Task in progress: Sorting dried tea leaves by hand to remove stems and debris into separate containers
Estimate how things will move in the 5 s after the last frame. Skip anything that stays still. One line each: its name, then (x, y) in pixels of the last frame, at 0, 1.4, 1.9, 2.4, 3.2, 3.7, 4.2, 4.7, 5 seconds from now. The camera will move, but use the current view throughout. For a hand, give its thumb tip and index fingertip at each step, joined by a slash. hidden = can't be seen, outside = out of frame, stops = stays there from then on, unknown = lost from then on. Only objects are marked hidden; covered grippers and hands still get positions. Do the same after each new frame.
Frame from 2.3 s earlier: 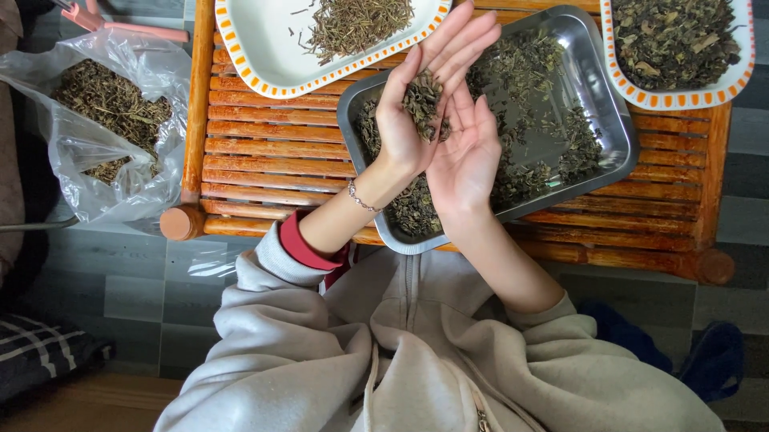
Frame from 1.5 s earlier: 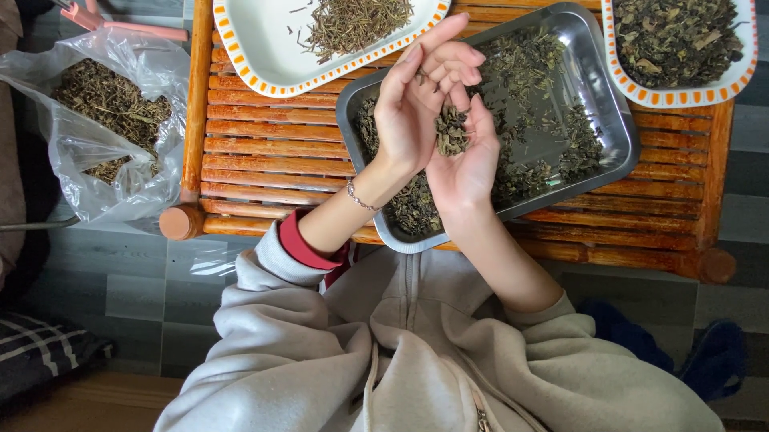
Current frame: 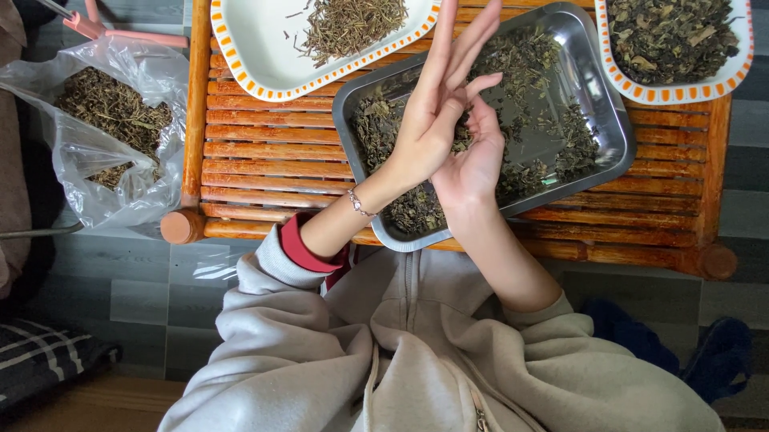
handful of dried tea leaves: hidden hidden hidden hidden hidden hidden (474, 132) (454, 121) (454, 116)
left hand: (463, 94)/(447, 5) (436, 72)/outside (440, 69)/(440, 10) (423, 55)/(435, 20) (382, 49)/(376, 27) (403, 52)/(405, 14) (447, 79)/(478, 65) (457, 86)/(486, 94) (456, 80)/(497, 81)

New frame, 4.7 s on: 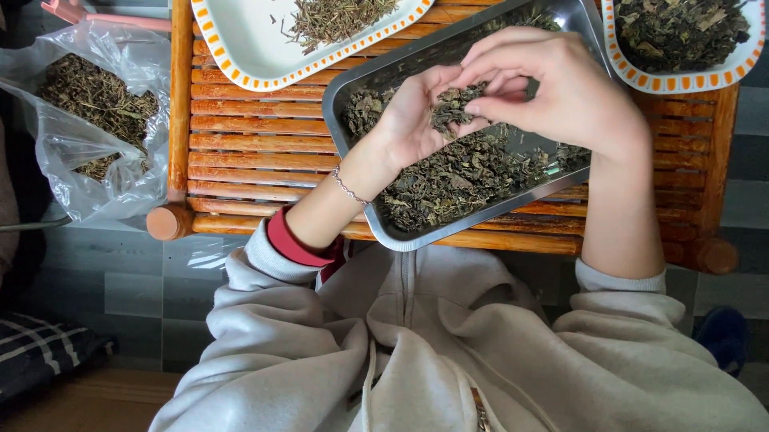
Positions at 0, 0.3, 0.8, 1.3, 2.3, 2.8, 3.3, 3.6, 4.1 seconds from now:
handful of dried tea leaves: (454, 107) (454, 102) (428, 73) (435, 80) (418, 90) (403, 81) (417, 87) stops
small portion of dried tea leaves: hidden hidden hidden (452, 120) (451, 114) (457, 113) (475, 97) (476, 96) (478, 108)
left hand: (458, 69)/(489, 78) (457, 63)/(500, 63) (422, 38)/(464, 8) (434, 46)/(480, 15) (406, 47)/outside (374, 35)/outside (402, 37)/(438, 1) (410, 39)/(450, 4) (413, 38)/(453, 4)
right hand: (470, 108)/(456, 85) (486, 105)/(483, 95) (513, 53)/(511, 19) (499, 87)/(470, 60) (487, 88)/(464, 55) (496, 85)/(473, 44) (531, 67)/(501, 17) (531, 60)/(499, 7) (520, 59)/(492, 10)

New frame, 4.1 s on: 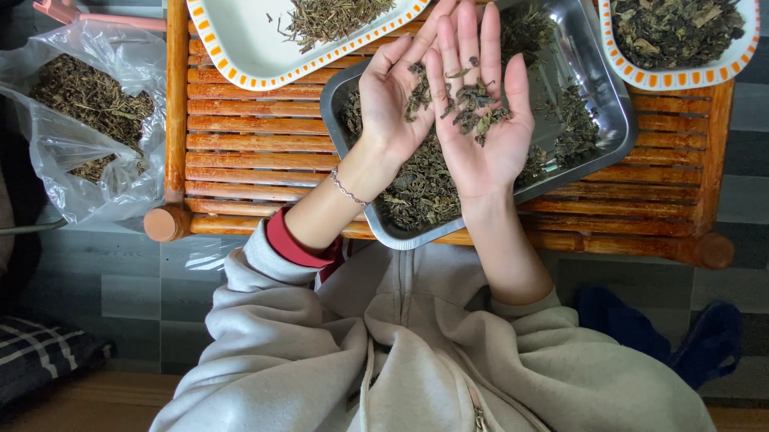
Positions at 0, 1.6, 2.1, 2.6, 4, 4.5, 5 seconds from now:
handful of dried tea leaves: (418, 91) (418, 97) (423, 98) (432, 97) (433, 106) (426, 98) (433, 92)
left hand: (409, 38)/(450, 4) (402, 51)/(446, 14) (407, 44)/(459, 11) (406, 37)/(465, 11) (391, 32)/(472, 32) (375, 39)/(449, 20) (366, 30)/(458, 14)

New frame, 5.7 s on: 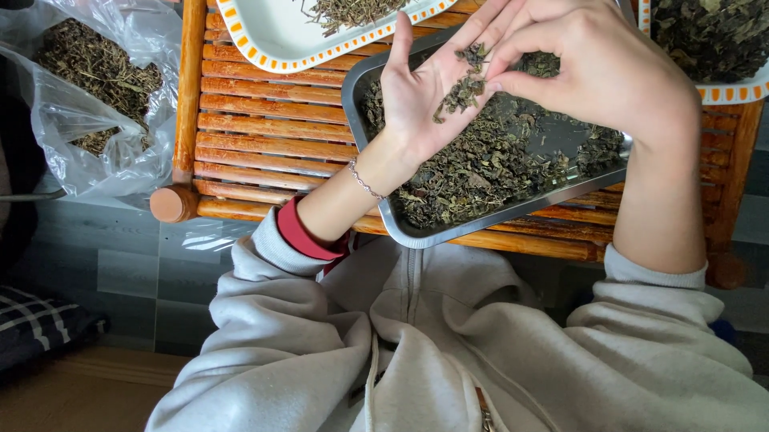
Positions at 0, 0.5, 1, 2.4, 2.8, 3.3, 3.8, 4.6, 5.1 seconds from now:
left hand: (401, 6)/outside (402, 12)/(496, 1) (403, 15)/(488, 4) (404, 9)/outside (403, 9)/outside (402, 10)/outside (400, 11)/(495, 2) (404, 10)/(496, 3) (416, 15)/(502, 10)

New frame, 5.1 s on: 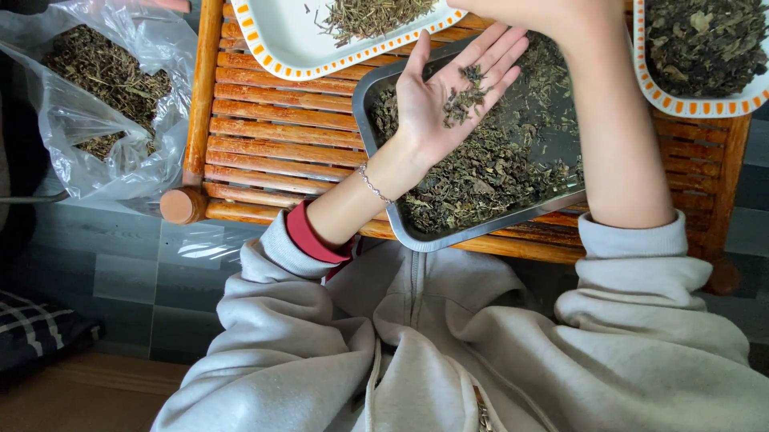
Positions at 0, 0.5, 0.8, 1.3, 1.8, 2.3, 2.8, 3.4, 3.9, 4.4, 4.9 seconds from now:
handful of dried tea leaves: (464, 96) (468, 95) (466, 97) (460, 103) (465, 97) (457, 101) (458, 97) (445, 92) (444, 82) (466, 105) (477, 99)
left hand: (426, 28)/(505, 25) (423, 22)/(507, 18) (425, 17)/(515, 14) (423, 21)/(514, 22) (421, 22)/(505, 18) (418, 23)/(506, 19) (418, 24)/(501, 17) (406, 36)/(471, 11) (409, 26)/(490, 3) (438, 51)/(498, 16) (430, 46)/outside

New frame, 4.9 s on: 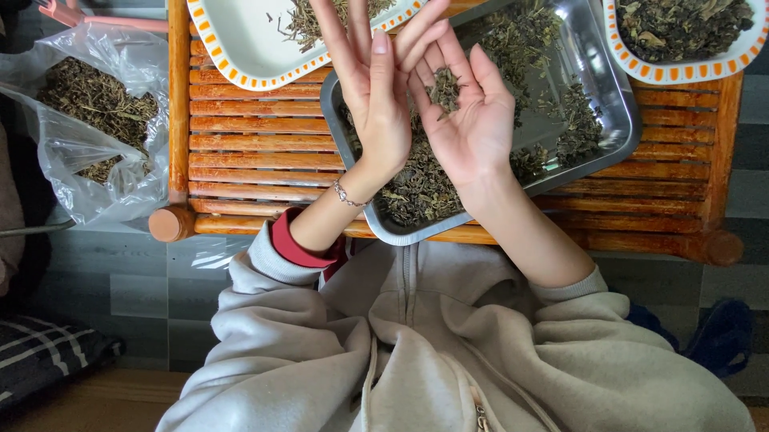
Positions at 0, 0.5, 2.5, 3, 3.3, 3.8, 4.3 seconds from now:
handful of dried tea leaves: (443, 90) (450, 106) hidden hidden hidden hidden hidden
handful of dried tea leaves: hidden hidden hidden hidden hidden (442, 152) (462, 87)
left hand: (380, 41)/outside (452, 75)/(371, 1) (468, 91)/(489, 62) (457, 53)/(475, 43) (459, 52)/(475, 38) (454, 47)/(480, 34) (443, 59)/(472, 61)
right hand: (477, 50)/(442, 31) (480, 57)/(453, 43) (635, 68)/(624, 41) (450, 200)/(434, 132) (407, 215)/(400, 144) (432, 166)/(417, 147) (444, 112)/(425, 88)

